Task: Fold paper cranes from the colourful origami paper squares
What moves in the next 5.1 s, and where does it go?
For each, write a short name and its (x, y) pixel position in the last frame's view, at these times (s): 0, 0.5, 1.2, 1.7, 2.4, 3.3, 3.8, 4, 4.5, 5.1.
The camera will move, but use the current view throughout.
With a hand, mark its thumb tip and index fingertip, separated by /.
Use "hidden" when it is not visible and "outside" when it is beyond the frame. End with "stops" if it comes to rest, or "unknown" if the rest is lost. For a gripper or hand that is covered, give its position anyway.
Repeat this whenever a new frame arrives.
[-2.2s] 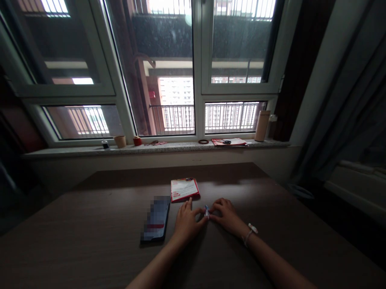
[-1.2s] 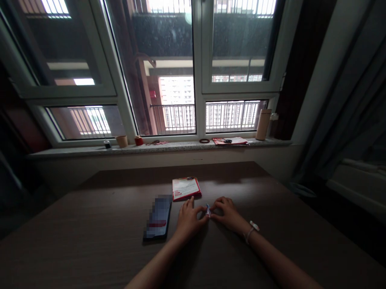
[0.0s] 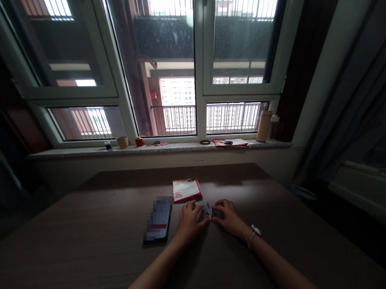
left hand: (207, 219)/(204, 207) (206, 219)/(207, 213) (207, 216)/(206, 208) (205, 213)/(205, 207) (207, 216)/(209, 209) (207, 214)/(210, 208) (206, 215)/(210, 214) (206, 215)/(210, 215) (204, 211)/(207, 211) (206, 214)/(207, 213)
right hand: (213, 219)/(210, 209) (213, 217)/(211, 208) (212, 212)/(214, 209) (213, 211)/(212, 211) (212, 210)/(212, 211) (212, 210)/(211, 209) (213, 211)/(212, 211) (214, 211)/(212, 211) (211, 214)/(211, 212) (211, 215)/(211, 214)

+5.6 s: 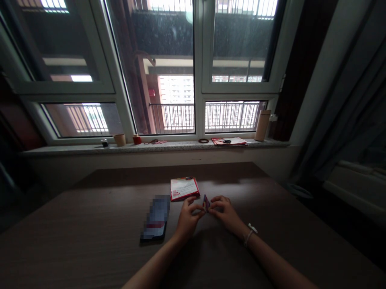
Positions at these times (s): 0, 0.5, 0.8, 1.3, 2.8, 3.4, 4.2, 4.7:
folded patterned origami paper: (206, 204) (206, 203) (205, 205) (206, 204) (206, 205) (207, 205) (207, 212) (206, 211)
right hand: (209, 211)/(209, 211) (209, 210)/(209, 211) (208, 213)/(207, 215) (211, 208)/(208, 203) (210, 210)/(210, 210) (211, 209)/(209, 205) (210, 212)/(209, 212) (208, 214)/(209, 214)

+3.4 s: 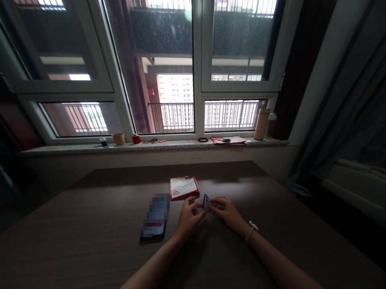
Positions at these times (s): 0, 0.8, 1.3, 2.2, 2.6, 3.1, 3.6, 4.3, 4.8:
folded patterned origami paper: (206, 203) (206, 210) stops
left hand: (205, 210)/(205, 206) (206, 208)/(204, 205) (203, 210)/(202, 203) (206, 217)/(207, 211) (205, 216)/(204, 209) (205, 216)/(204, 204) (206, 215)/(203, 204) (206, 219)/(206, 215) (205, 219)/(204, 216)
right hand: (210, 208)/(208, 204) (209, 210)/(209, 211) (208, 212)/(208, 212) (207, 215)/(210, 211) (207, 216)/(210, 214) (207, 215)/(210, 213) (207, 214)/(209, 211) (208, 216)/(207, 213) (208, 218)/(209, 214)

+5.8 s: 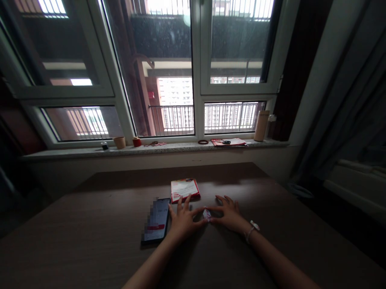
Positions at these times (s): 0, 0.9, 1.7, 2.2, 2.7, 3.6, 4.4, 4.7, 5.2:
left hand: (207, 222)/(203, 209) (207, 220)/(207, 210) (206, 220)/(205, 214) (205, 220)/(205, 216) (204, 221)/(205, 220) stops
right hand: (209, 222)/(209, 209) (209, 218)/(208, 208) (210, 218)/(210, 208) (211, 217)/(210, 214) (213, 217)/(210, 220) (214, 216)/(209, 219) (215, 219)/(210, 222) (215, 219)/(209, 220) (212, 217)/(209, 217)

